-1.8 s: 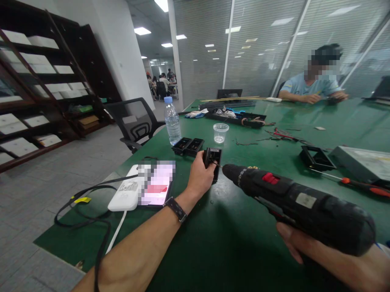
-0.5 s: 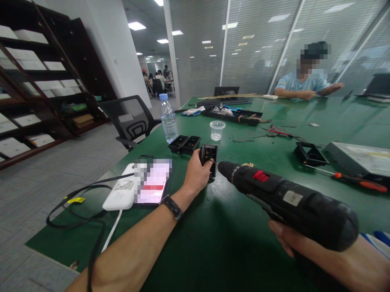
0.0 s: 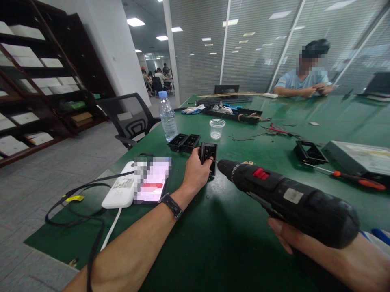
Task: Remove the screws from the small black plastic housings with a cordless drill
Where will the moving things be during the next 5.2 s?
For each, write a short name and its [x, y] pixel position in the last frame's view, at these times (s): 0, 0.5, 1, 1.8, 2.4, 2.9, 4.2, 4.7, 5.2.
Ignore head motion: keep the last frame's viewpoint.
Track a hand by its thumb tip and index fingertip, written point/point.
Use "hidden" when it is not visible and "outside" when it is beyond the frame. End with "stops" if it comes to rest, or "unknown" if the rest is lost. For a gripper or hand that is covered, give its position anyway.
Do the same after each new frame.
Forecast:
right hand: [270, 224]/[290, 244] [270, 218]/[277, 229] [270, 219]/[286, 229] [269, 220]/[284, 237] [269, 219]/[286, 237] [270, 219]/[285, 237] [271, 218]/[288, 240] [270, 219]/[287, 231] [270, 220]/[286, 233]

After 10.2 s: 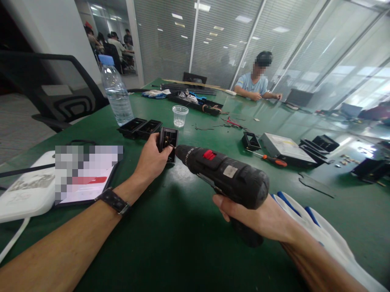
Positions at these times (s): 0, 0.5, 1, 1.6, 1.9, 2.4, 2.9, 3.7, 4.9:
black cordless drill: [223, 171] [222, 171] [222, 171] [222, 172] [221, 172] [222, 173] [223, 171] [218, 179] [221, 174]
right hand: [215, 200]/[227, 211] [214, 201]/[224, 211] [214, 201]/[225, 210] [213, 201]/[228, 210] [214, 201]/[227, 209] [213, 202]/[227, 210] [216, 200]/[227, 209] [214, 209]/[223, 207] [213, 204]/[227, 210]

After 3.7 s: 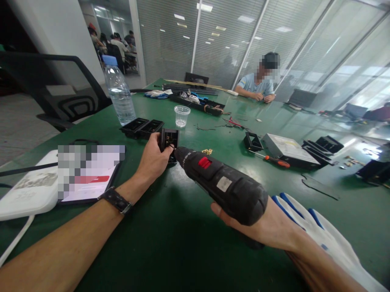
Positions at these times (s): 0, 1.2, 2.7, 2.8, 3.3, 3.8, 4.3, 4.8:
black cordless drill: [219, 180] [223, 175] [224, 176] [223, 176] [215, 184] [201, 204] [202, 205] [192, 207]
right hand: [216, 210]/[224, 208] [215, 205]/[229, 211] [215, 202]/[228, 210] [214, 204]/[229, 212] [216, 212]/[217, 208] [213, 225]/[198, 192] [210, 224]/[197, 188] [221, 221]/[196, 189]

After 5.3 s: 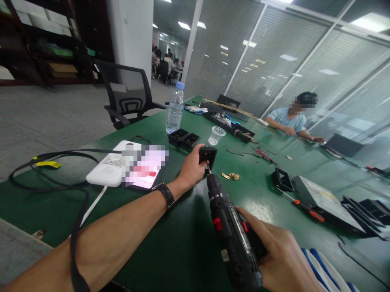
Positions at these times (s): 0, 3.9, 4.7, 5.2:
black cordless drill: [229, 226] hidden [240, 225] [244, 223]
small black plastic housing: [207, 158] [201, 152] [203, 155] [209, 159]
left hand: [207, 162]/[206, 146] [201, 156]/[198, 146] [206, 159]/[204, 148] [212, 163]/[209, 153]

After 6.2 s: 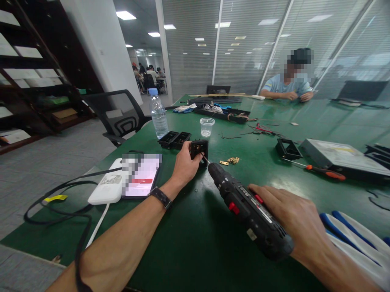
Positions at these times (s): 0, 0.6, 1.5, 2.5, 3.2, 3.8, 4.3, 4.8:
left hand: [203, 154]/[198, 147] [202, 155]/[197, 148] [201, 153]/[196, 143] [202, 155]/[204, 140] [202, 156]/[201, 141] [202, 155]/[197, 142] stops

